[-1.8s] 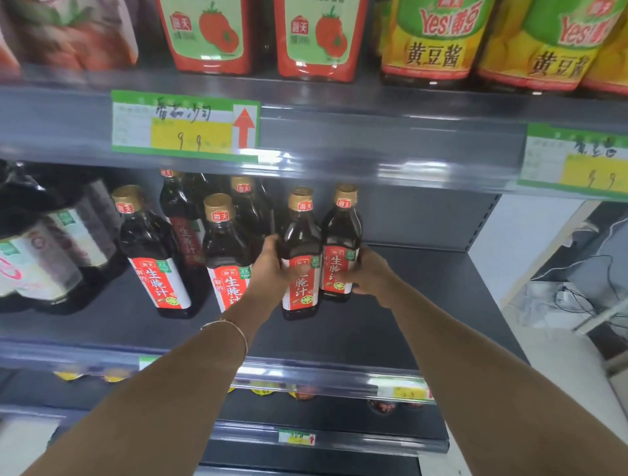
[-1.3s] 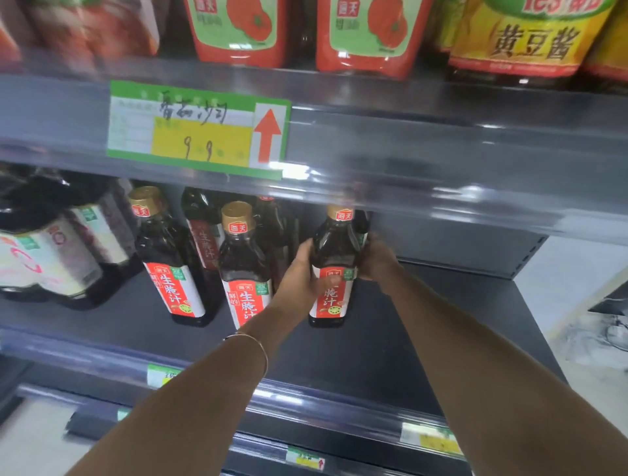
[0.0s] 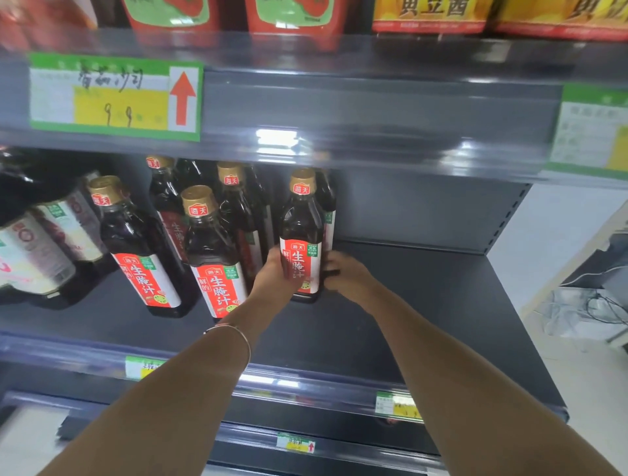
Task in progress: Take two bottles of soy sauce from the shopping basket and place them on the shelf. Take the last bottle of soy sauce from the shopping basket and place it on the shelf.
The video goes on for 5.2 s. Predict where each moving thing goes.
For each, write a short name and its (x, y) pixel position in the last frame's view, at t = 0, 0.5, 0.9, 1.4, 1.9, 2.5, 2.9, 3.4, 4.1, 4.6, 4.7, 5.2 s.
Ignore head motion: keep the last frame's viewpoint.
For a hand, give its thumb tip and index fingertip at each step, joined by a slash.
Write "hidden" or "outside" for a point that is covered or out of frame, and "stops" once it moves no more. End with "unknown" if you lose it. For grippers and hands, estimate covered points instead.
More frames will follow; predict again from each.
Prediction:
red-label soy sauce bottle with gold cap: (326, 216) (326, 209) (325, 207) (320, 187) stops
red-label soy sauce bottle with gold cap: (139, 250) (139, 250) (139, 250) (139, 250) (131, 251) (130, 244) (110, 250) (51, 279) outside stops
red-label soy sauce bottle with gold cap: (214, 257) (214, 257) (214, 257) (214, 257) (212, 265) (210, 269) (204, 272) (187, 280) (170, 296) stops
left hand: (305, 276)/(290, 256) (312, 277)/(292, 255) (314, 277)/(292, 254) (261, 306)/(258, 297) (146, 285)/(88, 246) (161, 260)/(118, 232) (154, 289)/(102, 252) (131, 335)/(121, 295) outside unknown
right hand: (324, 284)/(317, 260) (321, 245)/(327, 229) (321, 251)/(333, 231) (317, 287)/(319, 288) (206, 290)/(239, 267) (212, 290)/(243, 267) (212, 310)/(247, 287) (198, 317)/(239, 298) outside outside outside outside

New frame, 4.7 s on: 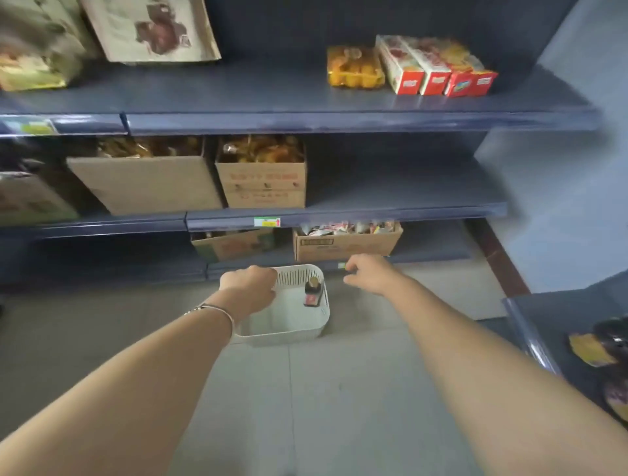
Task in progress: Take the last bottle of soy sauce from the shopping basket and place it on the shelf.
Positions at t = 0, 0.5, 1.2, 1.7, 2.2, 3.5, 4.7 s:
red-label soy sauce bottle with gold cap: (312, 292) (312, 292) (302, 289) (299, 264) (313, 232) hidden hidden
left hand: (271, 285)/(273, 280) (275, 279)/(273, 280) (283, 288)/(284, 286) (299, 262)/(296, 250) (321, 231)/(318, 212) unknown
right hand: (341, 279)/(345, 272) (308, 275)/(310, 273) (306, 285)/(308, 280) (303, 253)/(299, 247) (325, 210)/(323, 197) unknown

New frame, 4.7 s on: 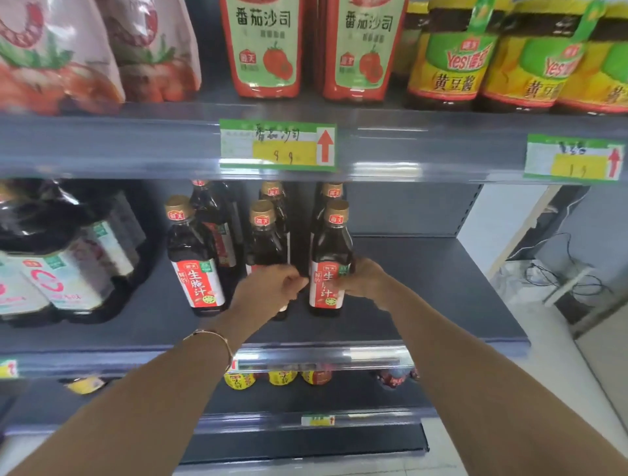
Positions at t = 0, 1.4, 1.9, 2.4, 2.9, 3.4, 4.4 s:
left hand: (304, 275)/(296, 290) (291, 268)/(244, 228) (339, 268)/(309, 220) (352, 254)/(318, 219) (348, 252)/(322, 221) (343, 251)/(322, 222) (335, 251)/(313, 221)
right hand: (324, 288)/(330, 270) (348, 266)/(340, 264) (337, 245)/(335, 237) (334, 218)/(336, 217) (326, 216)/(321, 210) (333, 217)/(320, 222) (341, 232)/(316, 245)

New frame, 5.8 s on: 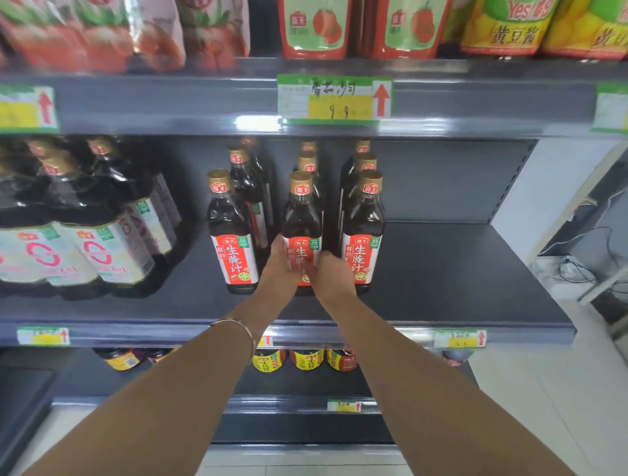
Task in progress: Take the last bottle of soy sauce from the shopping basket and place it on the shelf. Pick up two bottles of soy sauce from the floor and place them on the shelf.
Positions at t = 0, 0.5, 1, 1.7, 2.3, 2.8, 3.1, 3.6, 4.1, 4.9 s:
left hand: (307, 270)/(288, 246) (288, 279)/(287, 269) (413, 359)/(419, 354) outside outside outside outside outside outside outside
right hand: (310, 259)/(318, 266) (313, 277)/(322, 270) (463, 383)/(462, 360) outside outside outside outside outside outside outside

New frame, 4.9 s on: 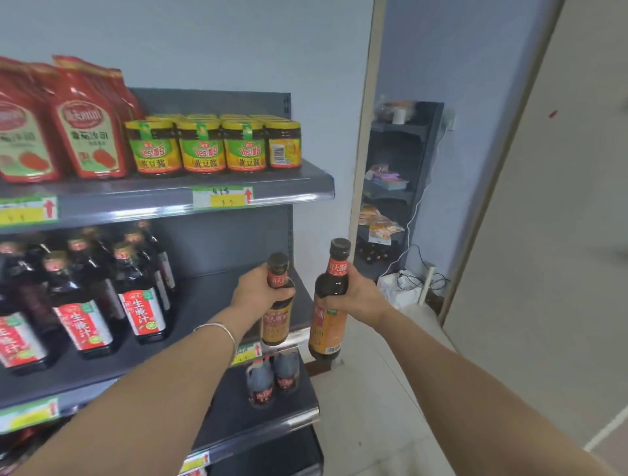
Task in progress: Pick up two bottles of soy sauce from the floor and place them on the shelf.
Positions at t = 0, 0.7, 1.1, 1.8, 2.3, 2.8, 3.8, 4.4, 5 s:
yellow-label soy sauce bottle with black cap: (277, 302) (234, 260) (227, 259) (224, 253) (223, 249) (223, 245) (231, 262) hidden hidden
yellow-label soy sauce bottle with black cap: (330, 304) (272, 263) (266, 254) (260, 248) (258, 242) (257, 240) (264, 256) hidden hidden
left hand: (293, 291)/(283, 276) (243, 251)/(230, 248) (229, 241)/(216, 248) (234, 271)/(213, 254) (235, 273)/(216, 258) (235, 270)/(216, 257) (316, 377)/(321, 376) outside outside
right hand: (319, 302)/(328, 275) (263, 270)/(267, 252) (260, 256)/(258, 251) (253, 274)/(266, 256) (253, 270)/(265, 255) (252, 270)/(265, 253) (362, 377)/(372, 357) outside outside

